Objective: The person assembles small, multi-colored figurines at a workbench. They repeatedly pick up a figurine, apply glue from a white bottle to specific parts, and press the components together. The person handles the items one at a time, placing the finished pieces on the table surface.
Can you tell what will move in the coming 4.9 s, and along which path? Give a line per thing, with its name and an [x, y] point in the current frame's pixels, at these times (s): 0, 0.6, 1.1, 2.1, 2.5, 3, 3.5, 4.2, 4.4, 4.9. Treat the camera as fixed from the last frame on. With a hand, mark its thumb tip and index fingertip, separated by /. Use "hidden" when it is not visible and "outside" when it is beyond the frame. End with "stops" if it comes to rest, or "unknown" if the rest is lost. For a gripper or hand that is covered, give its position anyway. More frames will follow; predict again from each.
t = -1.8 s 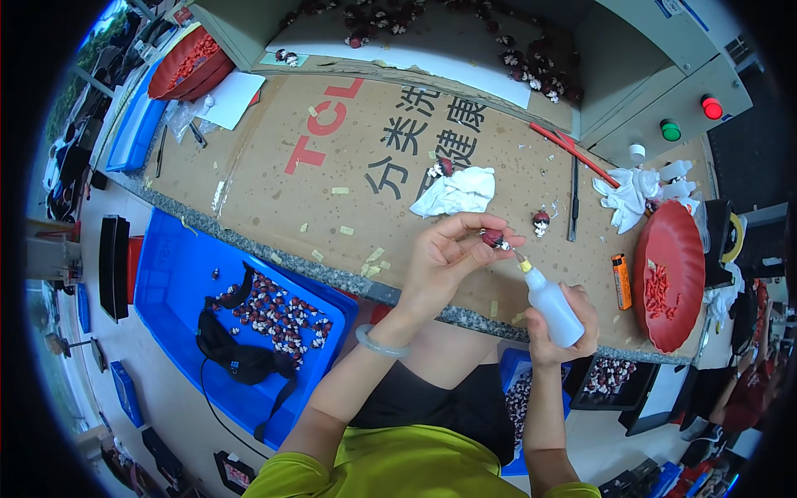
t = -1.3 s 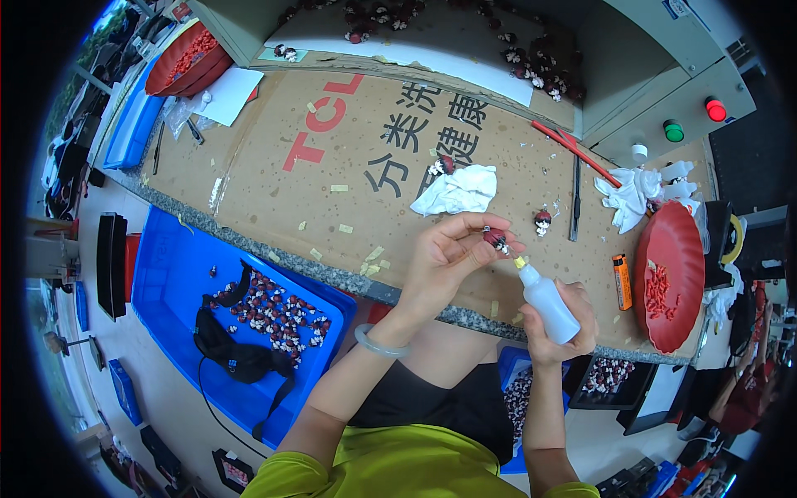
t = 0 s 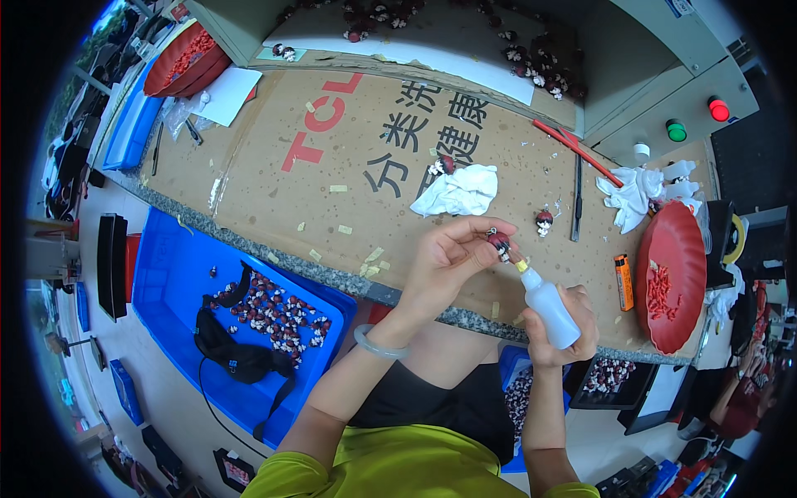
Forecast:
white glue bottle with yellow nozzle: [548, 308] [549, 308] [599, 282] stops
small maroon and white figurine: [498, 243] [499, 244] [492, 257] [516, 278] [508, 281] [515, 284] [511, 288] [505, 296] stops
left hand: [497, 249]/[509, 228] [498, 250]/[510, 229] [490, 256]/[496, 221] [519, 299]/[530, 249] [509, 292]/[523, 259] [508, 292]/[528, 258] [515, 296]/[519, 282] [513, 307]/[508, 294] stops
right hand: [514, 312]/[560, 289] [519, 311]/[560, 289] [585, 286]/[606, 263] [509, 289]/[521, 269] [507, 289]/[519, 273] [513, 290]/[525, 277] [517, 302]/[523, 255] [518, 303]/[508, 266] [516, 300]/[506, 264] [515, 297]/[506, 269]

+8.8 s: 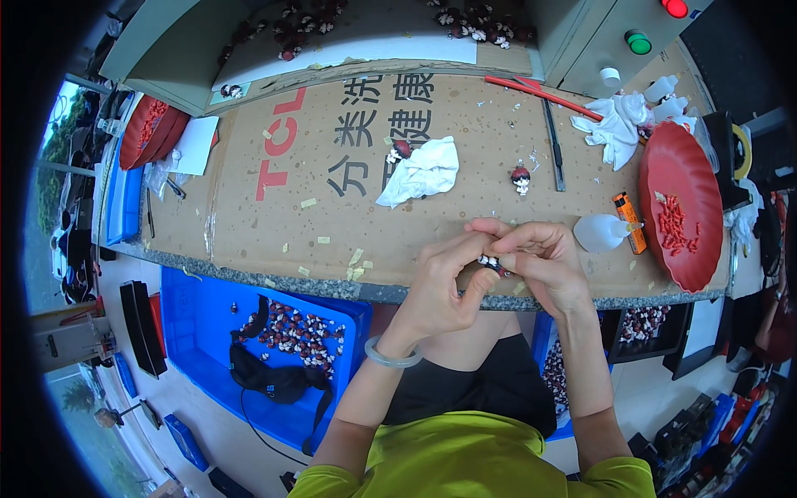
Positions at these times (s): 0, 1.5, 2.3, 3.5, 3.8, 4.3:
small maroon and white figurine: [491, 263] [490, 261] [490, 262] [492, 258] [493, 253] [481, 237]
left hand: [491, 272]/[494, 255] [491, 272]/[495, 253] [491, 271]/[495, 254] [495, 267]/[499, 243] [498, 264]/[500, 242] [482, 245]/[495, 224]

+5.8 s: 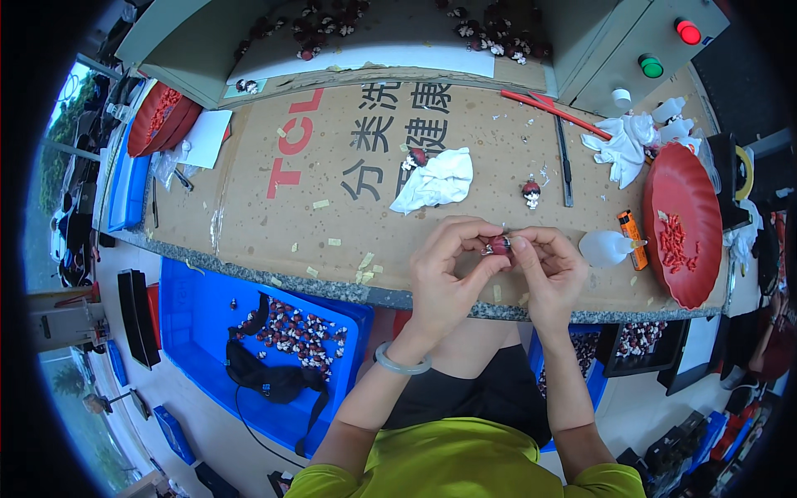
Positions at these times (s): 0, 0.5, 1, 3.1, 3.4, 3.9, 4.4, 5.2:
white glue bottle with yellow nozzle: [606, 248] [606, 248] [579, 272] [554, 288] [554, 288] [555, 289] [571, 286] [586, 236]
small maroon and white figurine: [497, 245] [495, 242] [492, 238] [490, 237] [489, 237] [491, 238] [483, 239] [439, 279]
left hand: [504, 254]/[496, 228] [504, 254]/[499, 227] [498, 249]/[497, 222] [494, 246]/[495, 223] [494, 247]/[495, 222] [493, 247]/[494, 221] [490, 249]/[491, 227] [440, 276]/[455, 268]
right hand: [516, 243]/[514, 234] [589, 273]/[642, 264] [557, 268]/[586, 243] [534, 291]/[562, 264] unknown

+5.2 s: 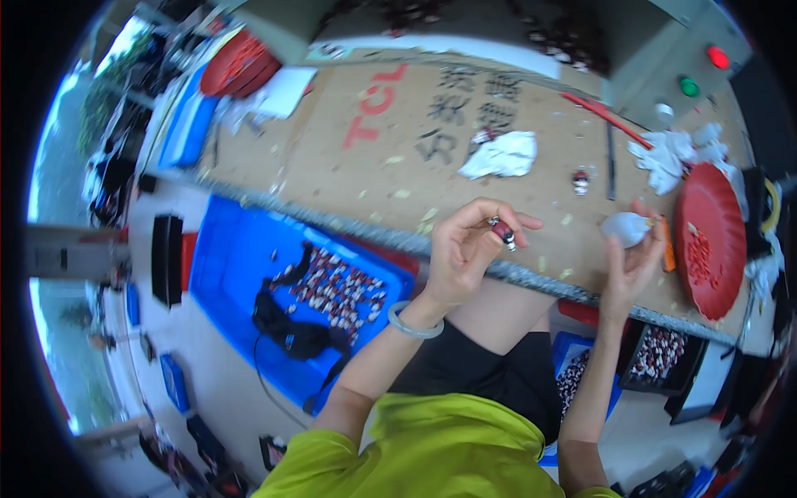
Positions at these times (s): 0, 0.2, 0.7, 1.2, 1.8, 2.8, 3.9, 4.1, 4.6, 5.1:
white glue bottle with yellow nozzle: [626, 229] [629, 231] [629, 231] [625, 237] [641, 244] [612, 309] [598, 302] [592, 305] [589, 303] [598, 303]
small maroon and white figurine: [502, 233] [372, 251] hidden hidden hidden hidden hidden hidden hidden hidden
small maroon and white figurine: hidden hidden hidden hidden [527, 83] [534, 241] [523, 236] [526, 239] stops
left hand: [505, 228]/[516, 227] [372, 248]/[382, 240] [284, 248]/[281, 243] [512, 18]/[508, 7] [531, 100]/[518, 80] [536, 249]/[544, 212] [524, 250]/[534, 219] [523, 250]/[535, 226] [525, 252]/[537, 225] [520, 253]/[533, 232]
right hand: [618, 236]/[654, 212] [653, 244]/[673, 226] [637, 240]/[667, 220] [603, 239]/[620, 220] [623, 244]/[642, 224] [583, 315]/[622, 290] [572, 311]/[610, 283] [564, 314]/[602, 286] [564, 311]/[600, 283] [576, 311]/[605, 279]

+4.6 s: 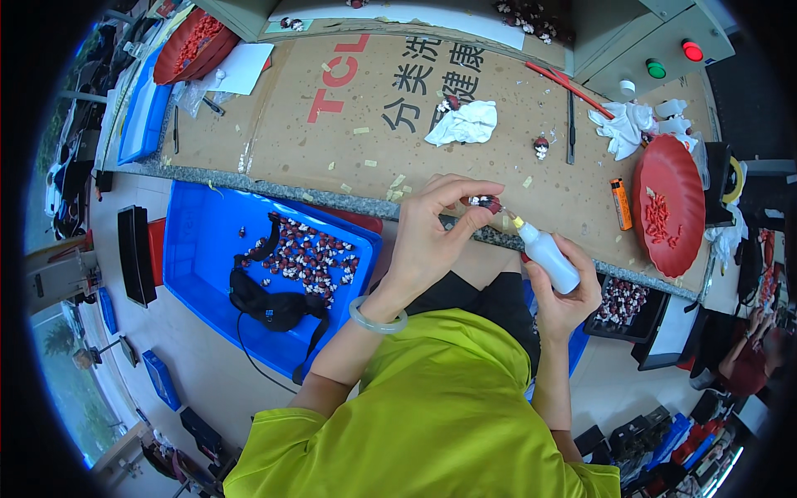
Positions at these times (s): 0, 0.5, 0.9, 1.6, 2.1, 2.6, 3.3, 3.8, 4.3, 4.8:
white glue bottle with yellow nozzle: [548, 258] [555, 259] [560, 257] [561, 259] [563, 257] [572, 258] [589, 196] stops
small maroon and white figurine: [486, 203] [487, 205] [487, 208] [487, 209] [490, 208] [488, 218] [490, 228] [510, 251] [508, 259] [510, 263]
left hand: [486, 213]/[497, 189] [482, 214]/[493, 194] [480, 215]/[495, 198] [480, 217]/[495, 200] [481, 216]/[495, 199] [489, 225]/[492, 212] [500, 239]/[495, 221] [507, 260]/[517, 242] [505, 265]/[514, 250] [500, 264]/[513, 254]
right hand: [526, 264]/[557, 238] [536, 264]/[561, 237] [540, 265]/[566, 234] [540, 268]/[567, 236] [543, 267]/[569, 234] [555, 274]/[572, 233] [610, 213]/[638, 205] [526, 252]/[511, 243] [520, 262]/[512, 252] [518, 262]/[508, 250]

